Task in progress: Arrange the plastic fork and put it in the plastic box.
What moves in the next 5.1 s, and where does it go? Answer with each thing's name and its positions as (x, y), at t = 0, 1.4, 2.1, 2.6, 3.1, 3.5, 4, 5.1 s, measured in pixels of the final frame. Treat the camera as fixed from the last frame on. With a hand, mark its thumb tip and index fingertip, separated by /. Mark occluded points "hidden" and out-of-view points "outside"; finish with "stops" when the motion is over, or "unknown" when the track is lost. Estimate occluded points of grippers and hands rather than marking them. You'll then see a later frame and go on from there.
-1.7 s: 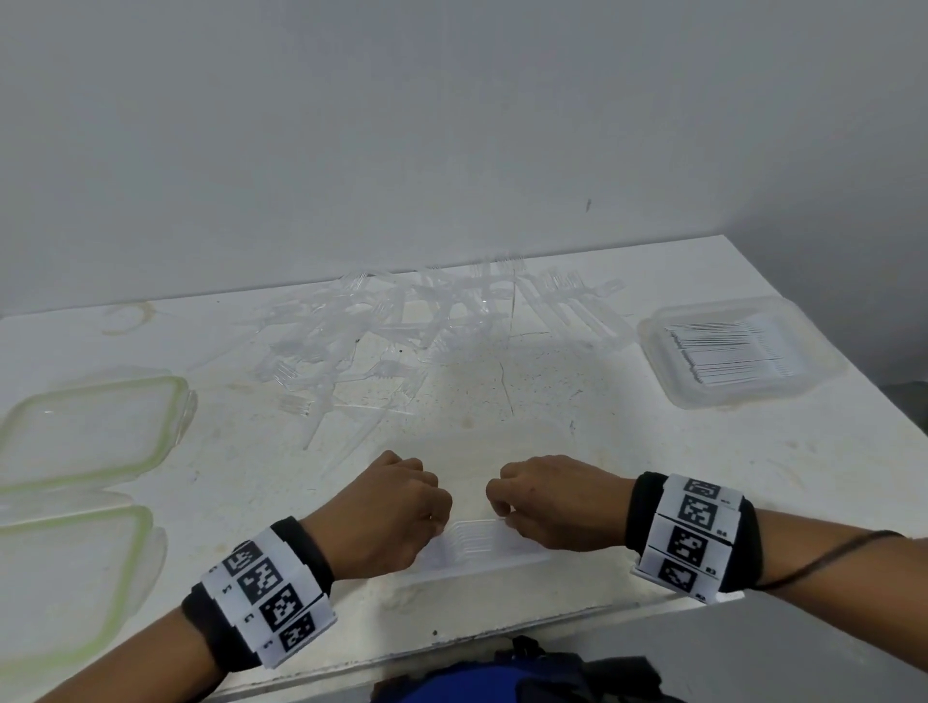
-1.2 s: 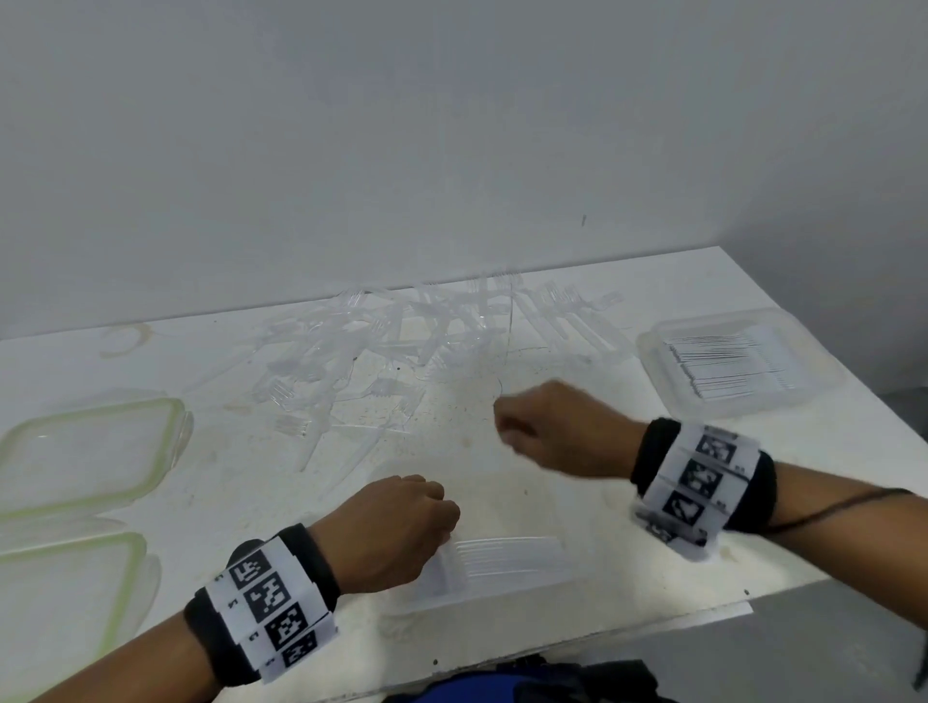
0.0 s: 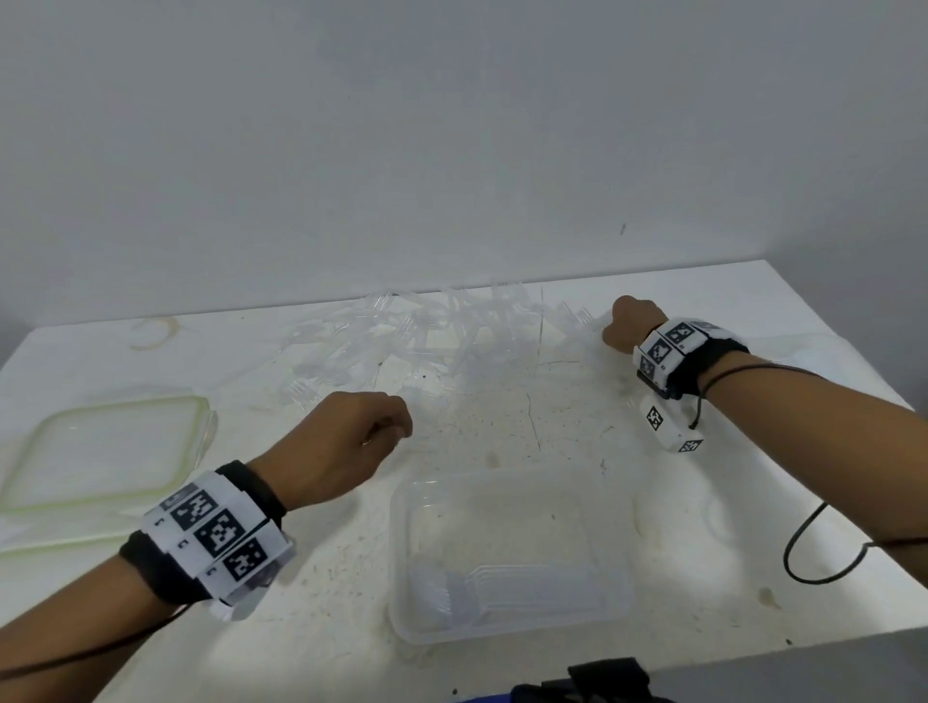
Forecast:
bunch of clear plastic forks: (583, 325) (556, 311) (558, 312) (562, 316) (570, 301) (574, 274) (510, 267) (459, 287)
left hand: (392, 429)/(409, 437) (374, 390)/(378, 380) (386, 386)/(392, 390) (423, 464)/(417, 422) (411, 423)/(400, 426) (408, 364)/(407, 373) (466, 276)/(468, 297) (470, 280)/(485, 299)
right hand: (615, 330)/(625, 330) (581, 339)/(582, 340) (581, 340)/(588, 332) (584, 341)/(593, 334) (577, 319)/(591, 331) (584, 302)/(590, 311) (503, 288)/(509, 299) (452, 322)/(463, 336)

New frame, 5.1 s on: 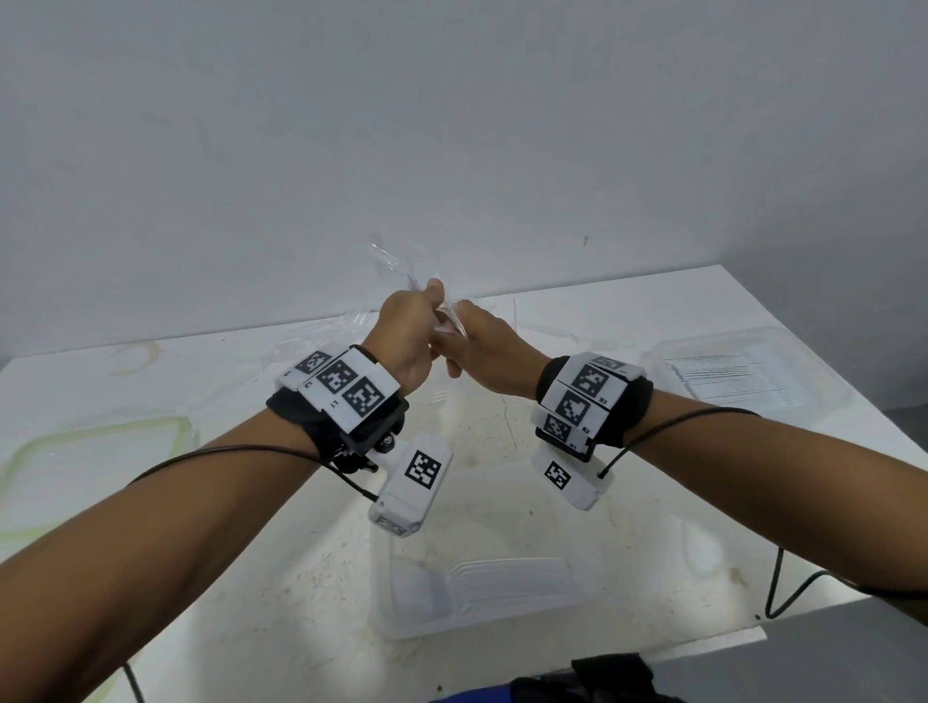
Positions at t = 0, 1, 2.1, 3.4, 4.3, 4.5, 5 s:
bunch of clear plastic forks: (428, 294) (465, 317) (460, 305) (445, 336) (439, 333) (440, 340) (437, 345)
left hand: (438, 289)/(454, 306) (427, 267)/(421, 275) (456, 292)/(440, 255) (433, 300)/(437, 298) (436, 265)/(446, 274) (439, 270)/(440, 277) (428, 265)/(432, 285)
right hand: (423, 328)/(435, 342) (435, 337)/(442, 336) (426, 341)/(436, 339) (434, 307)/(417, 352) (418, 334)/(420, 348) (421, 348)/(428, 363) (421, 336)/(413, 359)

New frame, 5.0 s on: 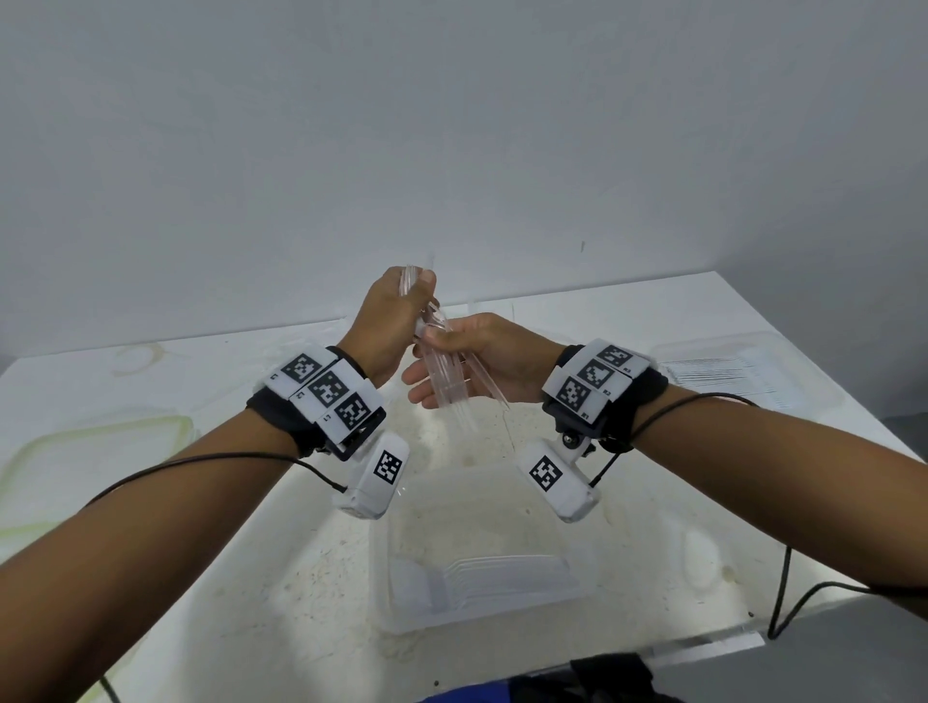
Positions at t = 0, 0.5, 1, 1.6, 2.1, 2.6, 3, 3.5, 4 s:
bunch of clear plastic forks: (436, 345) (436, 353) (434, 350) (439, 354) (440, 359) (440, 353) (437, 351) (446, 362) (446, 366)
left hand: (428, 267)/(432, 286) (411, 276)/(417, 293) (424, 295)/(432, 289) (454, 297)/(442, 302) (446, 291)/(436, 291) (428, 295)/(430, 290) (435, 288)/(425, 295) (439, 287)/(442, 289) (436, 280)/(442, 299)
right hand: (421, 335)/(413, 358) (425, 326)/(412, 363) (432, 324)/(415, 362) (425, 332)/(416, 371) (427, 326)/(419, 379) (454, 339)/(431, 353) (443, 336)/(431, 359) (427, 355)/(422, 372) (425, 356)/(418, 368)

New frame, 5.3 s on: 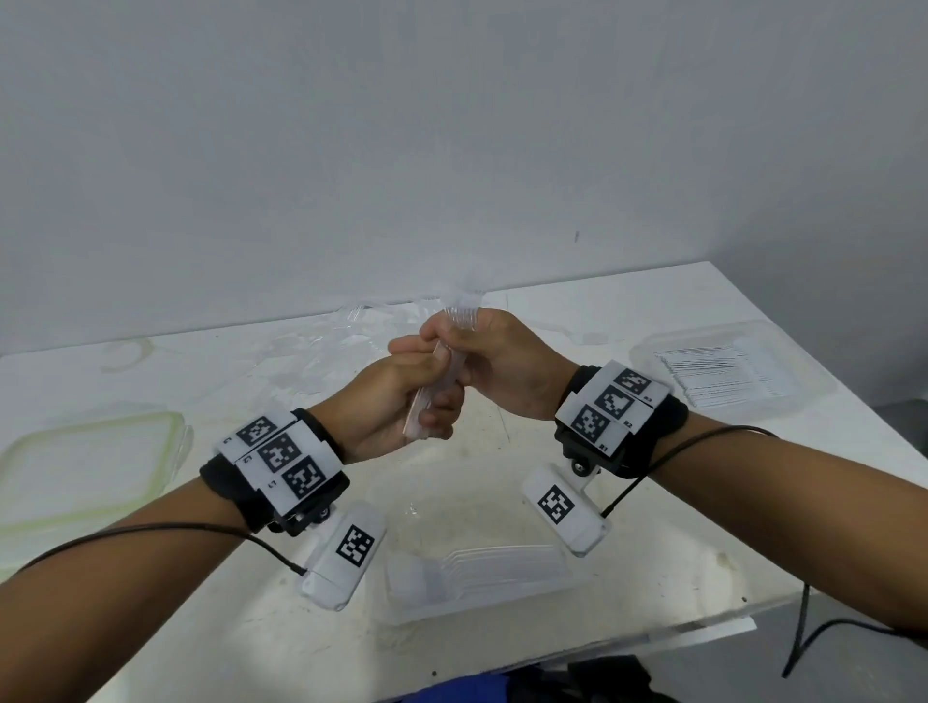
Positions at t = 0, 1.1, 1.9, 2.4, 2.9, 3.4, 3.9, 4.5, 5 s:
bunch of clear plastic forks: (442, 359) (452, 434) (463, 513) (469, 535) (471, 541) (472, 545) (470, 538) stops
bunch of clear plastic forks: hidden hidden (565, 334) (565, 334) (565, 334) (565, 334) (565, 334) (546, 326) (547, 358)
left hand: (449, 345)/(466, 381) (445, 390)/(436, 401) (419, 544)/(417, 519) (426, 544)/(435, 524) (430, 527)/(439, 533) (423, 530)/(429, 544) (426, 522)/(433, 536) (433, 558)/(434, 545) (426, 548)/(435, 545)
right hand: (432, 325)/(422, 343) (448, 445)/(457, 458) (479, 517)/(483, 528) (517, 497)/(533, 510) (500, 509)/(518, 524) (498, 503)/(516, 520) (497, 445)/(502, 457) (564, 328)/(542, 329) (572, 351)/(557, 358)

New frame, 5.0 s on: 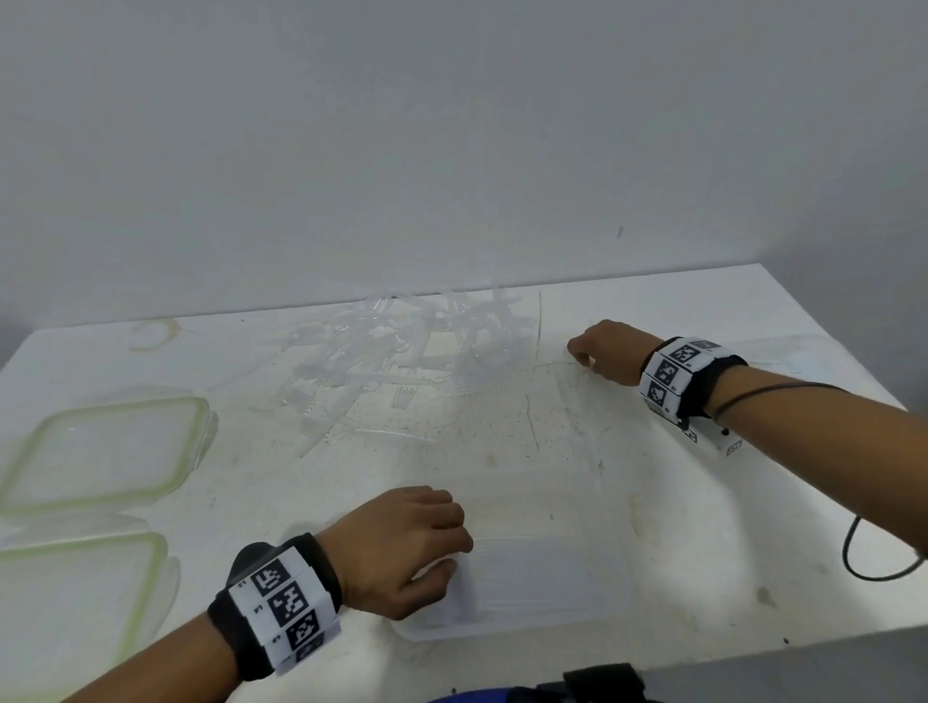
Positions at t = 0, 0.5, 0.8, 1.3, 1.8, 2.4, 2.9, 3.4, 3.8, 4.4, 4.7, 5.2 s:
bunch of clear plastic forks: (583, 364) (573, 399) (565, 419) (522, 427) (514, 395) (510, 371) (507, 399) (516, 413) (535, 360) (515, 309) (489, 310) (474, 308)
bunch of clear plastic forks: (389, 435) (389, 435) (389, 435) (389, 435) (415, 413) (373, 379) (402, 352) (447, 375) (427, 341) (441, 372) (423, 341) (396, 331)
left hand: (451, 563)/(459, 558) (451, 544)/(462, 540) (416, 506)/(432, 512) (370, 442)/(385, 418) (382, 406)/(393, 413) (364, 379)/(380, 374) (381, 356)/(385, 357) (410, 378)/(442, 384) (414, 339)/(403, 349) (416, 377)/(429, 371) (410, 348)/(404, 351) (368, 342)/(374, 344)
right hand: (609, 357)/(592, 364) (587, 380)/(575, 391) (579, 402)/(535, 399) (542, 420)/(511, 411) (529, 390)/(532, 384) (521, 375)/(540, 380) (511, 418)/(530, 414) (537, 431)/(552, 424) (552, 370)/(561, 379) (521, 330)/(527, 336) (476, 331)/(501, 332) (471, 329)/(482, 329)

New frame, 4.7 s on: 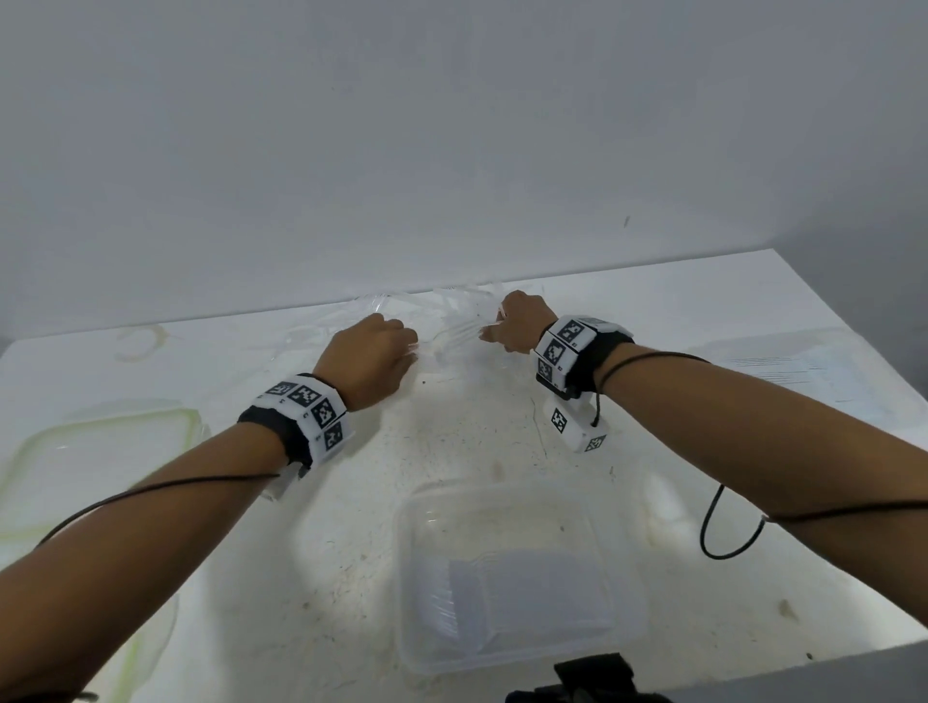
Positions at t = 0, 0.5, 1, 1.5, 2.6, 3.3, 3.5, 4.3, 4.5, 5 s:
bunch of clear plastic forks: (492, 310) (476, 310) (549, 321) (545, 300) (455, 277) (524, 311) (517, 318) (472, 358) stops
bunch of clear plastic forks: (422, 346) (393, 336) (475, 338) (472, 332) (384, 320) (473, 371) (466, 374) (412, 288) (409, 286) (383, 285)
left hand: (409, 354)/(403, 356) (364, 348)/(371, 350) (464, 346)/(459, 353) (458, 347)/(458, 341) (363, 333)/(358, 346) (433, 371)/(457, 359) (437, 373)/(446, 364) (403, 309)/(394, 302) (408, 309)/(398, 304) (394, 301)/(393, 323)
right hand: (478, 332)/(504, 332) (473, 330)/(484, 330) (546, 350)/(546, 361) (538, 331)/(551, 328) (458, 291)/(479, 297) (538, 331)/(538, 328) (535, 336)/(528, 336) (489, 368)/(479, 371) (498, 360)/(470, 353) (488, 358)/(480, 352)

